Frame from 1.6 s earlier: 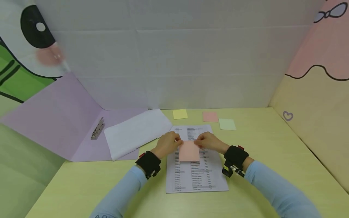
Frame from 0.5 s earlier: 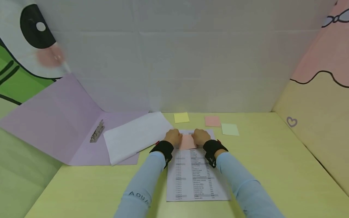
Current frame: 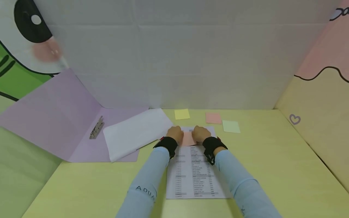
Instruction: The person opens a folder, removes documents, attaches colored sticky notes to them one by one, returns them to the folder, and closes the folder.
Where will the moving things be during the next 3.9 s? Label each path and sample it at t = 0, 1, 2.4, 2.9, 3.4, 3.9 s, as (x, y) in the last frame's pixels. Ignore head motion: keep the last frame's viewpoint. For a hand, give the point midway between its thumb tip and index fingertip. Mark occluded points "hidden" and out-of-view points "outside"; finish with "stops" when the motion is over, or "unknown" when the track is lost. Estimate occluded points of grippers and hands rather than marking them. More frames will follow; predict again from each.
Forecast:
right hand: (190, 135) (189, 136) (182, 131) (187, 129) (191, 134) (193, 136)

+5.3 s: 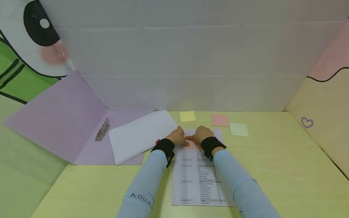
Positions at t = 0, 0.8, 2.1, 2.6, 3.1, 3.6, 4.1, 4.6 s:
pale green sticky note pad: (239, 130) (239, 130) (239, 130) (237, 129) (239, 128) (229, 130) (203, 141) (195, 147)
left hand: (182, 138) (181, 138) (184, 139) (183, 139) (183, 139) (185, 133) (190, 130) (189, 130)
right hand: (186, 139) (200, 139) (236, 128) (234, 130) (238, 128) (227, 131) (202, 141) (195, 148)

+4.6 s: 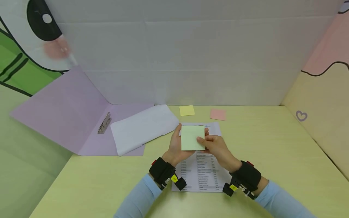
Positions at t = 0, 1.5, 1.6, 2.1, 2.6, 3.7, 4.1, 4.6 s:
pale green sticky note pad: (193, 138) (195, 141) (195, 141) (195, 151) (197, 152) (198, 149) (198, 148) (200, 145)
pale green sticky note: hidden hidden hidden (195, 139) (197, 139) (202, 137) (206, 134) (219, 129)
left hand: (188, 123) (192, 127) (192, 128) (192, 129) (195, 138) (193, 138) (193, 138) (196, 138)
right hand: (194, 140) (189, 147) (190, 146) (194, 143) (195, 143) (201, 137) (205, 134) (217, 129)

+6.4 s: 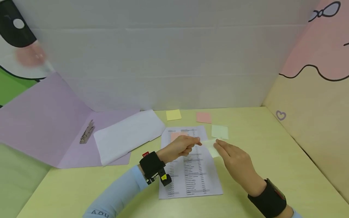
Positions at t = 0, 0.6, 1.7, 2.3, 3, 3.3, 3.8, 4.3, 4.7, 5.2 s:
pale green sticky note: (211, 148) (200, 156) (192, 168) (190, 160) stops
left hand: (195, 142) (186, 150) (177, 157) (174, 152) stops
right hand: (214, 146) (199, 160) (195, 155) (191, 150) stops

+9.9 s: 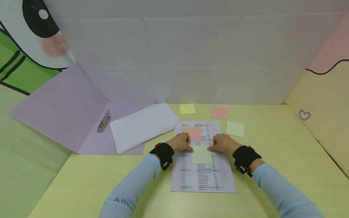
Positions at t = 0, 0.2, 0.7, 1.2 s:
right hand: (207, 148) (206, 149) (197, 148) (191, 147)

